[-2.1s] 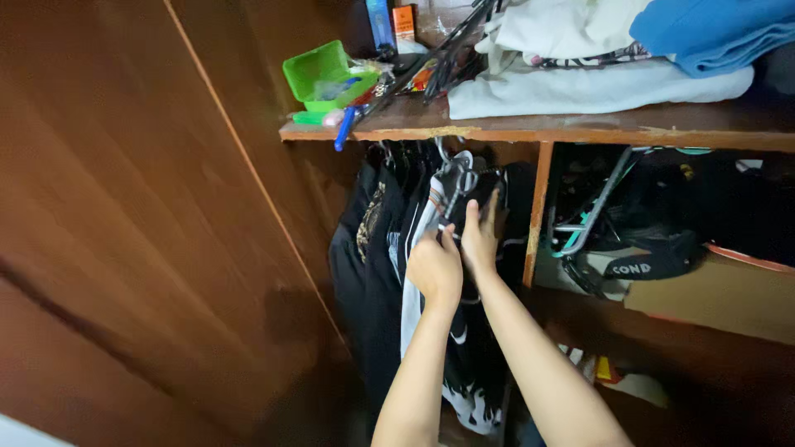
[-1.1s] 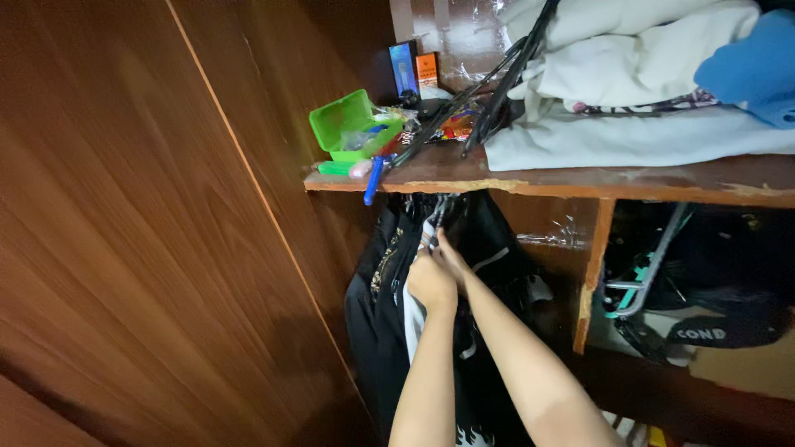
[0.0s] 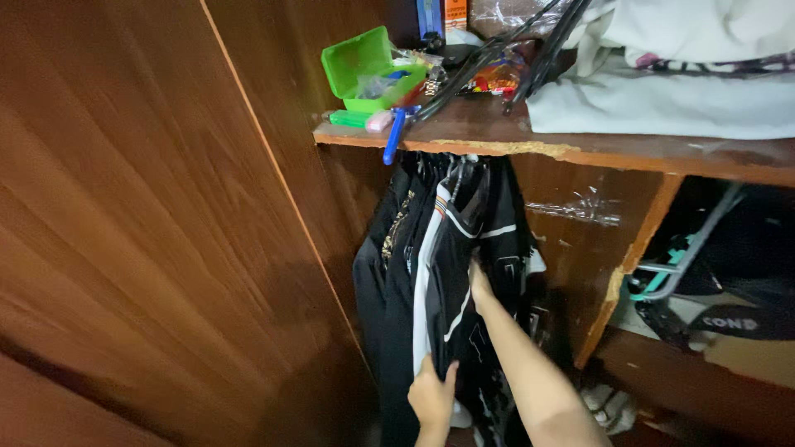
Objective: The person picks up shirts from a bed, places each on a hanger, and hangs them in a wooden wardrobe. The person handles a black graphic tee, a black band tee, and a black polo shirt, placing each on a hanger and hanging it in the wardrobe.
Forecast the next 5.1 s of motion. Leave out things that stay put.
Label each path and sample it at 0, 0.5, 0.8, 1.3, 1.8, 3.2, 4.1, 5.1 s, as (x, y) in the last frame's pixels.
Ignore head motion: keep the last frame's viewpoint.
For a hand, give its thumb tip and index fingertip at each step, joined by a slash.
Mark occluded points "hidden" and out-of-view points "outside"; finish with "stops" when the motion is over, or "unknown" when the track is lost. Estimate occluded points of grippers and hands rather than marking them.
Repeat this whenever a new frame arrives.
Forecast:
black jersey with white trim and flames: (462, 304) (441, 339) stops
left hand: (456, 366)/(430, 357) (424, 357)/(418, 349) (380, 362)/(377, 336) (354, 410)/(361, 374) (324, 364)/(328, 339) unknown
right hand: (476, 249)/(468, 261) (513, 256)/(491, 245) (583, 301)/(533, 276) (644, 416)/(576, 362) (546, 303)/(498, 286) unknown

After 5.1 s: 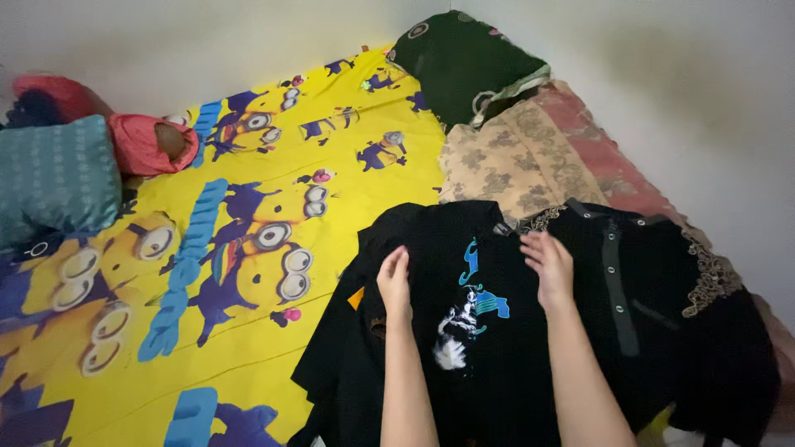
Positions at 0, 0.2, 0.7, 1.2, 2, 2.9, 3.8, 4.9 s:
black T-shirt with blue and white graphic: (470, 320) (464, 313) (449, 302) (476, 327) (604, 285) hidden hidden hidden
left hand: (404, 253)/(403, 247) (419, 275)/(402, 268) (388, 255)/(389, 251) (416, 269)/(386, 263) (456, 118)/(456, 67) unknown
right hand: (547, 233)/(533, 233) (523, 252)/(530, 244) (528, 252)/(529, 248) (541, 251)/(533, 232) outside unknown

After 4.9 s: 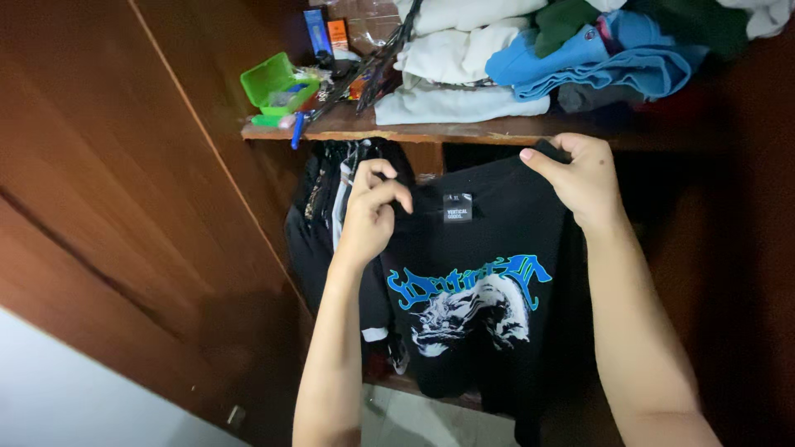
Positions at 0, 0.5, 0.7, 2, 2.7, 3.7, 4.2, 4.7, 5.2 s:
black T-shirt with blue and white graphic: (472, 304) (454, 277) (437, 275) (422, 299) (440, 281) (428, 251) (418, 241) (421, 243) (420, 261)
dark gray plastic hanger: (348, 81) (348, 81) (348, 81) (348, 81) (348, 81) (348, 81) (362, 40) (362, 24) (368, 42)
left hand: (386, 209)/(405, 193) (374, 216)/(400, 147) (370, 214)/(410, 184) (358, 216)/(356, 203) (382, 170)/(384, 169) (430, 189)/(429, 192) (420, 199)/(421, 202) (421, 204)/(420, 208) (432, 201)/(430, 205)
right hand: (525, 155)/(536, 166) (510, 170)/(539, 131) (522, 173)/(526, 129) (514, 197)/(518, 190) (526, 178)/(532, 151) (375, 96)/(376, 96) (341, 76)/(359, 50) (354, 51)/(360, 32) (411, 101)/(411, 66)

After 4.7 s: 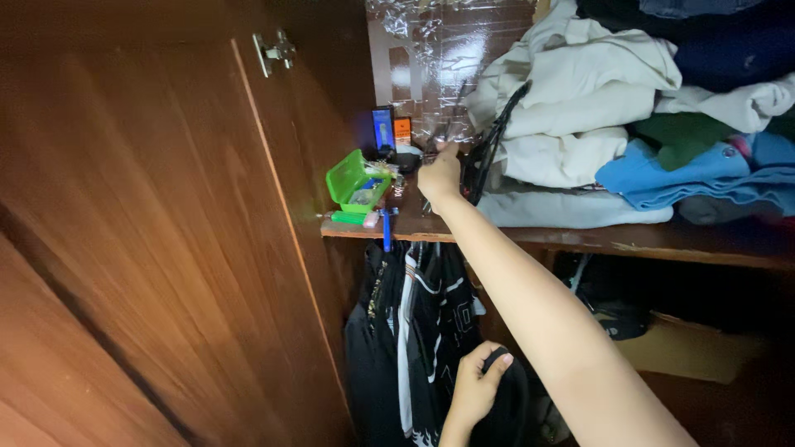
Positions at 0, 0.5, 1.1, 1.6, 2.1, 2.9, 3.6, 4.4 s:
black T-shirt with blue and white graphic: (509, 416) outside outside outside outside outside (543, 433) (537, 438)
dark gray plastic hanger: (445, 139) (540, 210) (723, 296) (695, 368) (737, 315) (766, 270) outside (712, 337)
left hand: (509, 358)/(507, 362) (537, 367)/(531, 371) (564, 354)/(558, 360) (561, 330)/(557, 344) (531, 334)/(511, 324) (533, 314)/(572, 279) (542, 293)/(576, 269) (515, 283)/(546, 257)
right hand: (432, 165)/(440, 146) (538, 252)/(540, 209) (669, 325)/(655, 323) (578, 430)/(620, 407) (644, 365)/(679, 351) (669, 302)/(697, 280) (695, 309)/(669, 312) (648, 317)/(630, 307)

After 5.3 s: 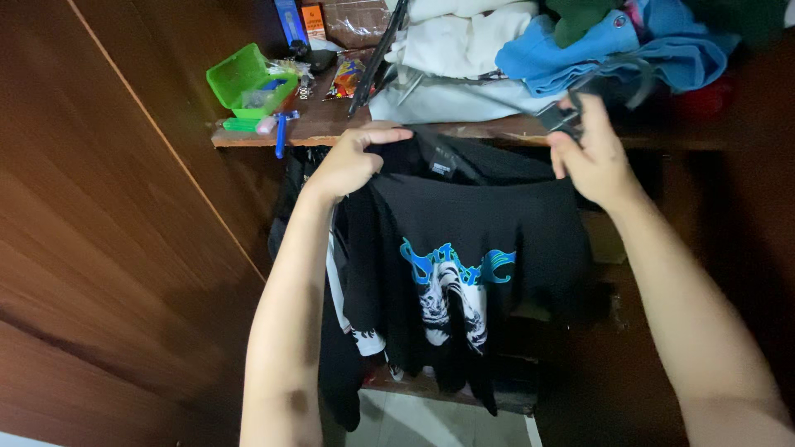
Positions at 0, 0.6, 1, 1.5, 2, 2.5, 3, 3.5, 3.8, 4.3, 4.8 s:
black T-shirt with blue and white graphic: (457, 279) (455, 273) (451, 273) (497, 285) (495, 277) (456, 292) (457, 286) (461, 280) (458, 293) (435, 304) (439, 310)
dark gray plastic hanger: (540, 128) (537, 169) (508, 132) (520, 126) (539, 114) (515, 122) (461, 120) (479, 149) (448, 142) (435, 146) (421, 137)
left hand: (376, 168)/(408, 139) (378, 158)/(418, 137) (413, 142)/(436, 112) (415, 139)/(412, 117) (371, 164)/(370, 163) (395, 140)/(391, 134) (381, 150)/(377, 143) (408, 176)/(403, 176) (381, 172)/(378, 172) (364, 169)/(358, 163) (355, 169)/(348, 163)
right hand: (553, 139)/(556, 126) (558, 177)/(560, 157) (525, 139)/(521, 132) (525, 129)/(523, 127) (542, 114)/(537, 115) (519, 124)/(510, 117) (536, 145)/(526, 149) (525, 164)/(538, 153) (537, 173)/(553, 159) (536, 202)/(565, 191) (555, 180)/(570, 177)

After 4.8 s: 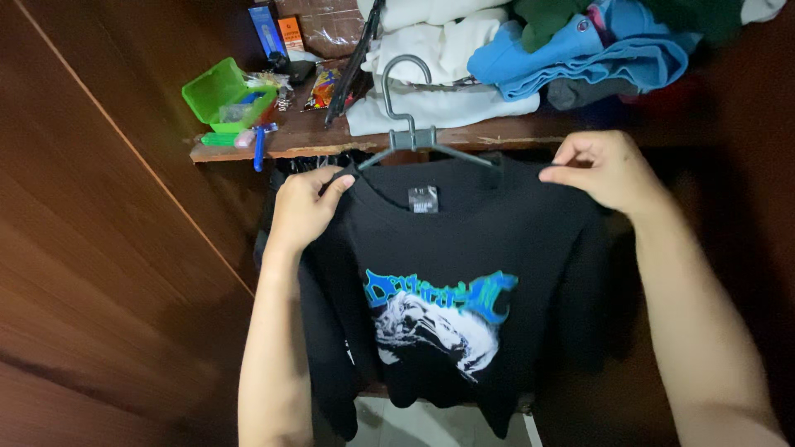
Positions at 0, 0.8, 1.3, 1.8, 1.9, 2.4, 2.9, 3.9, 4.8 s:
black T-shirt with blue and white graphic: (437, 313) (443, 318) (473, 298) (476, 296) (479, 301) (462, 316) (460, 319) (457, 313) (454, 305)
dark gray plastic hanger: (414, 144) (451, 180) (486, 148) (484, 151) (489, 153) (488, 164) (463, 187) (466, 186) (449, 184)
left hand: (350, 177)/(344, 172) (397, 198)/(396, 190) (330, 220)/(331, 216) (361, 202)/(373, 216) (367, 206)/(376, 224) (363, 201)/(358, 199) (390, 208)/(385, 194) (435, 196)/(434, 193) (420, 191)/(419, 195)
right hand: (548, 181)/(562, 178) (445, 110)/(434, 121) (478, 72)/(473, 82) (473, 78)/(464, 85) (475, 81)/(467, 87) (474, 93)/(469, 94) (452, 141)/(451, 135) (456, 138)/(455, 132) (524, 215)/(525, 199)

